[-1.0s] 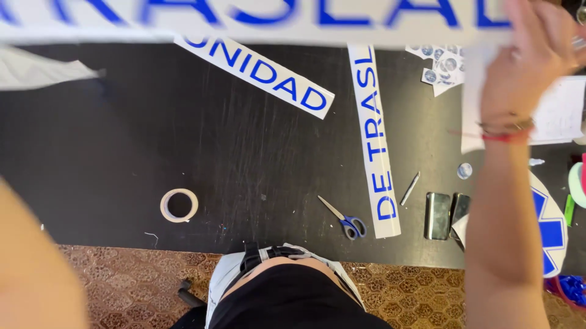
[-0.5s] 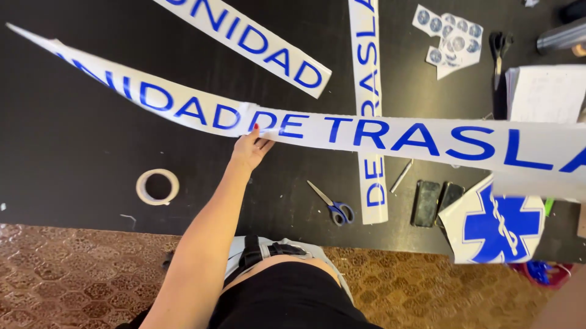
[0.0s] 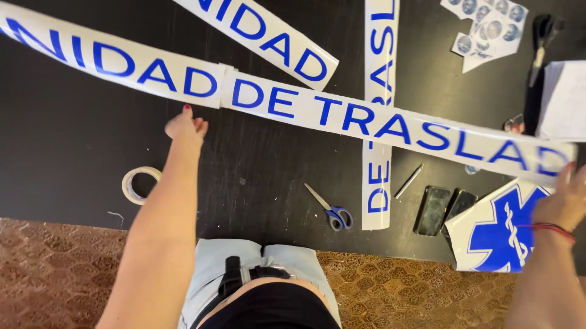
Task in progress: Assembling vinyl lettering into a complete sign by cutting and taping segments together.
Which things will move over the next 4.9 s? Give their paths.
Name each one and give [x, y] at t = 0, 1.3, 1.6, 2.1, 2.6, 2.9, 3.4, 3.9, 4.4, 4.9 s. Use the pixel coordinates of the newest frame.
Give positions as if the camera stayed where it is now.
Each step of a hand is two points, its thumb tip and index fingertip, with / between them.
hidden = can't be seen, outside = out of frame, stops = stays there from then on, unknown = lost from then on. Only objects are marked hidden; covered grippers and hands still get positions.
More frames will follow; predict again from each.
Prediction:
long white vinyl strip with blue lettering UNIDAD DE TRASLADO: [282, 102] [202, 100] [205, 104] stops
left hand: [185, 103]/[188, 111] [127, 118]/[130, 96] [148, 126]/[149, 103] [147, 128]/[149, 106] [146, 126]/[150, 103] [139, 127]/[147, 103] [152, 141]/[150, 116] stops
right hand: [541, 199]/[556, 157] [228, 128]/[227, 103] [204, 132]/[207, 109] [203, 132]/[208, 109] [219, 137]/[230, 120] [225, 151]/[236, 132] [219, 118]/[229, 100] [218, 112]/[229, 94] [220, 111]/[229, 93] [215, 111]/[227, 92]

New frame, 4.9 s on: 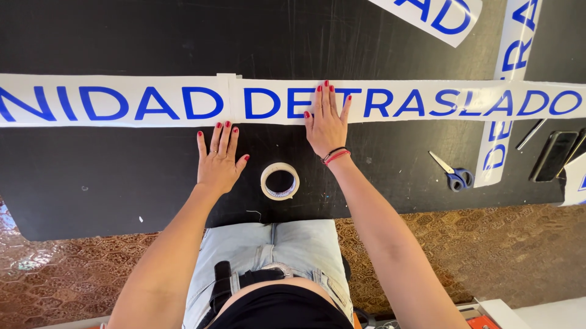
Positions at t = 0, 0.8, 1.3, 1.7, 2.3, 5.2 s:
left hand: [248, 156]/[237, 128] [248, 156]/[237, 128] [248, 157]/[237, 129] [246, 158]/[238, 134] [242, 160]/[238, 134] [234, 177]/[229, 180]
right hand: [306, 111]/[317, 87] [307, 111]/[318, 87] [299, 112]/[312, 85] [211, 121]/[224, 91] [213, 118]/[227, 91] outside

